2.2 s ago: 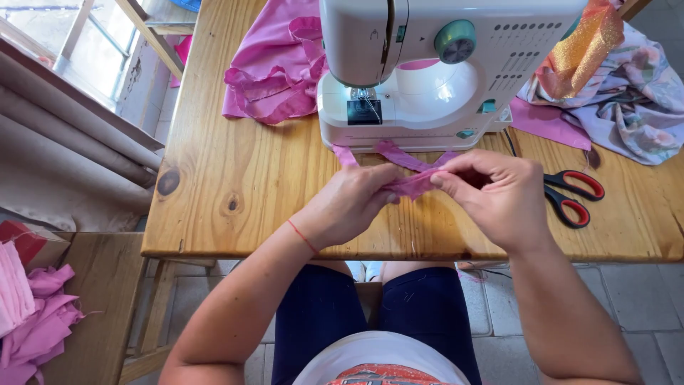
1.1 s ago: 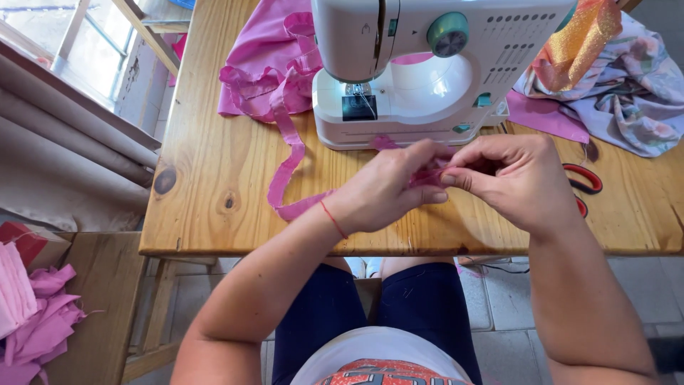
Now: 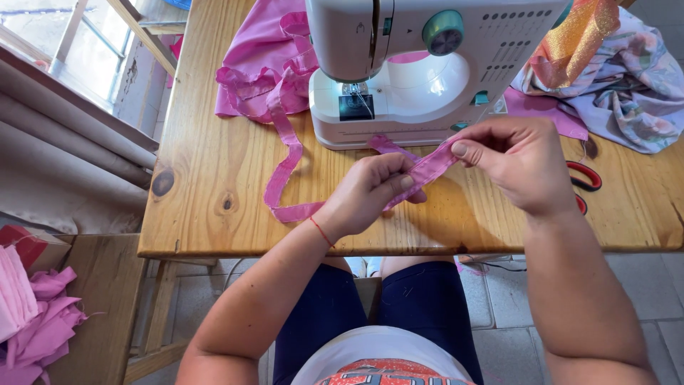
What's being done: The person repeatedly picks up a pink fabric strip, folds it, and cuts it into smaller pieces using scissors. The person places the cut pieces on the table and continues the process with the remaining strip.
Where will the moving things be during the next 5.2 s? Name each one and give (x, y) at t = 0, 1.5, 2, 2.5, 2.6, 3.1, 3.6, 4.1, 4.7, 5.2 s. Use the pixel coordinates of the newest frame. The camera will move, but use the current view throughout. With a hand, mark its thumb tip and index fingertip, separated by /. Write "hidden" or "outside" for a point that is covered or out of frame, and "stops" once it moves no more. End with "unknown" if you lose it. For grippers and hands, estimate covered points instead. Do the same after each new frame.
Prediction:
scissors with black and red handles: (577, 184) (577, 184) (527, 171) (541, 181) (541, 180) (502, 261) (438, 260) (433, 255) (429, 256) (420, 252)
long pink fabric strip: (274, 198) (284, 197) (288, 196) (289, 183) (289, 181) (300, 231) (302, 230) stops
left hand: (412, 178)/(417, 186) (399, 200)/(412, 192) (389, 211)/(409, 194) (375, 204)/(398, 189) (374, 202)/(396, 188) (372, 197)/(392, 182) (380, 205)/(399, 191) (384, 211)/(400, 195) (385, 214)/(402, 199) (388, 219)/(404, 204)
right hand: (450, 146)/(450, 138) (454, 133)/(454, 131) (529, 175)/(533, 169) (571, 206)/(567, 176) (570, 206)/(566, 176) (535, 315)/(502, 276) (477, 299)/(445, 287) (463, 294)/(440, 284) (448, 292)/(438, 282) (445, 291)/(428, 280)

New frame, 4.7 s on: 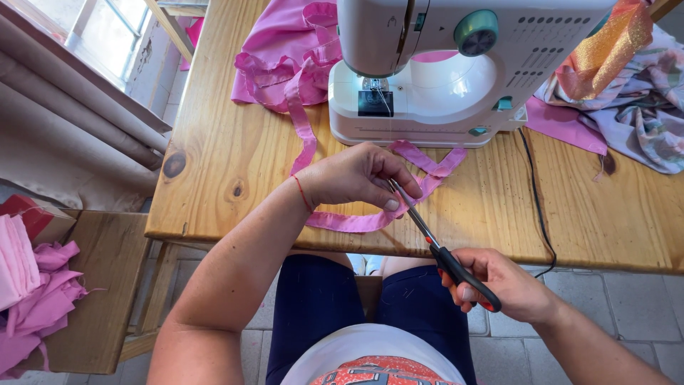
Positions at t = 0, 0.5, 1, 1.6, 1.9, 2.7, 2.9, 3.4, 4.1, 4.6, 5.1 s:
scissors with black and red handles: (442, 255) (436, 250) (430, 248) (440, 236) (530, 185) (599, 196) stops
long pink fabric strip: (318, 220) (321, 221) (323, 222) (325, 223) (313, 223) (314, 226) (312, 224) (332, 222) (332, 222) (334, 222) (301, 178)
short pink fabric piece: hidden hidden hidden hidden hidden (399, 202) (427, 184) (450, 175) (446, 178) (445, 179) (442, 171)
left hand: (400, 210)/(417, 196) (403, 215)/(419, 201) (403, 216)/(421, 203) (402, 225)/(423, 210) (375, 215)/(395, 203) (377, 217)/(406, 210) (376, 207)/(406, 198) (400, 195)/(425, 189) (396, 198)/(419, 192) (397, 199)/(421, 192) (399, 183)/(408, 153)
right hand: (455, 294)/(445, 283) (454, 292)/(436, 281) (449, 288)/(429, 280) (455, 282)/(430, 266) (543, 219)/(545, 198) (408, 207)/(394, 196) (441, 186)/(437, 170) (478, 163)/(487, 149) (476, 172)/(477, 165) (485, 173)/(490, 174) (517, 166)/(505, 167)

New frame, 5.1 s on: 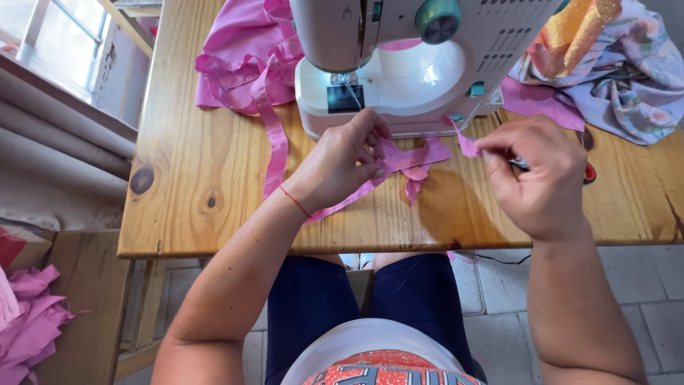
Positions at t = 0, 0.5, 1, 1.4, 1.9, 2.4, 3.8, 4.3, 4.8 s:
long pink fabric strip: (275, 176) (283, 184) (283, 184) (286, 183) (287, 185) (292, 181) (302, 165) stops
left hand: (377, 172)/(382, 142) (399, 172)/(405, 141) (399, 169)/(403, 144) (401, 168)/(413, 145) (399, 168)/(414, 142) (417, 189)/(417, 125) (382, 180)/(389, 188) (388, 184)/(388, 199) (385, 190)/(392, 172)
right hand: (492, 145)/(481, 148) (401, 176)/(413, 142) (402, 172)/(421, 144) (407, 165)/(425, 150) (409, 157)/(422, 135) (420, 152)/(429, 153) (462, 136)/(472, 135) (466, 131)/(476, 129) (461, 133)/(471, 128)

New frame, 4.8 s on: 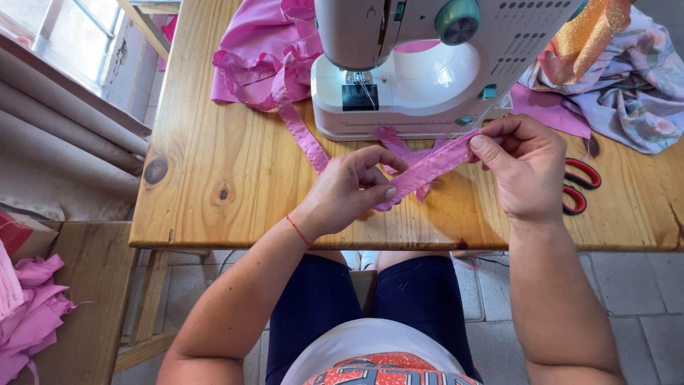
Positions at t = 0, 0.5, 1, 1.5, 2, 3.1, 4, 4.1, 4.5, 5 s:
scissors with black and red handles: (575, 184) (575, 184) (575, 184) (523, 162) (540, 172) (451, 259) (439, 250) (437, 248) stops
long pink fabric strip: (317, 160) (324, 156) (323, 156) (321, 150) (317, 146) (312, 141) (315, 146) stops
left hand: (396, 192)/(403, 174) (398, 203)/(410, 192) (401, 204)/(411, 191) (385, 202)/(407, 178) (380, 206)/(400, 182) (381, 204)/(404, 182) (380, 222)/(407, 190) (378, 221)/(404, 189) (380, 220)/(406, 189) (385, 226)/(413, 194)
right hand: (472, 138)/(482, 133) (459, 134)/(469, 130) (455, 135)/(465, 131) (530, 165)/(541, 148) (568, 196)/(568, 168) (487, 307)/(448, 279) (463, 295)/(439, 273) (459, 295)/(439, 273) (453, 290)/(442, 273) (451, 289)/(435, 270)

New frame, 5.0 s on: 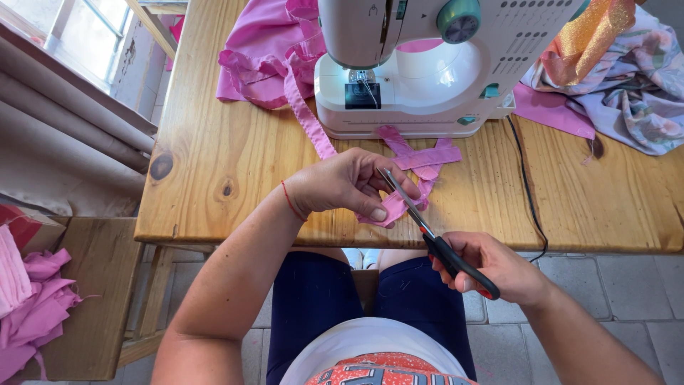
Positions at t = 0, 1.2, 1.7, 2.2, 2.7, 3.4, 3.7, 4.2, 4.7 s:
scissors with black and red handles: (434, 243) (567, 185) (590, 186) stops
long pink fabric strip: (323, 145) (321, 146) (330, 154) (331, 150) (333, 156) (285, 198) (266, 197) (267, 202) (272, 198)
short pink fabric piece: hidden (426, 183) (430, 184) (436, 146) (426, 154) (426, 154) (426, 154) (423, 165) (425, 167)
left hand: (386, 223)/(415, 192) (388, 204)/(415, 167) (393, 217)/(427, 185) (382, 199)/(413, 178) (394, 206)/(401, 168) (264, 194)/(262, 195) (406, 237)/(416, 192) (386, 191)/(388, 190) (389, 190)/(391, 190)
right hand: (452, 287)/(437, 269) (594, 213)/(604, 189) (415, 190)/(420, 149) (449, 160)/(434, 158) (399, 200)/(399, 182) (512, 153)/(524, 151) (394, 219)/(401, 215) (449, 161)/(457, 149) (458, 147)/(462, 141)

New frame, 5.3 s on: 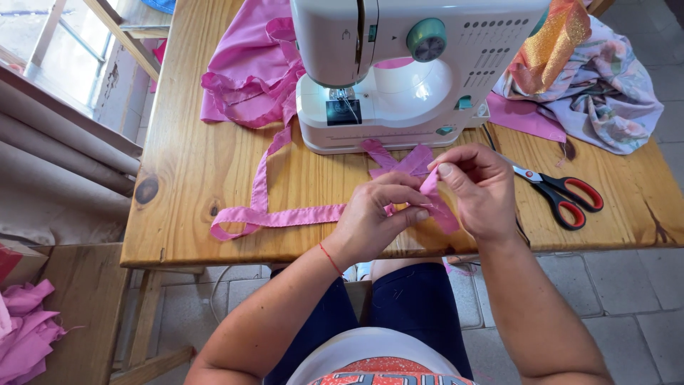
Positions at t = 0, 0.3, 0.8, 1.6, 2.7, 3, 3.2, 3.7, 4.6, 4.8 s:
short pink fabric piece: (435, 196) (437, 204) (434, 241) (416, 196) (420, 176) (428, 176) (428, 181) (448, 173) (390, 218) (391, 221)
left hand: (429, 213)/(430, 205) (432, 207)/(430, 212) (392, 172)/(392, 162) (413, 186)/(422, 180) (413, 180)/(408, 173) (418, 187)/(423, 180) (416, 181)/(421, 171) (387, 166)/(351, 162) (390, 197)/(406, 188) (393, 195)/(409, 188)
right hand: (438, 162)/(440, 160) (436, 169)/(438, 168) (414, 230)/(416, 221) (417, 182)/(419, 179) (433, 171)/(446, 163) (427, 180)/(444, 174) (421, 181)/(440, 176) (467, 173)/(466, 178) (400, 188)/(417, 171) (400, 187)/(419, 169)

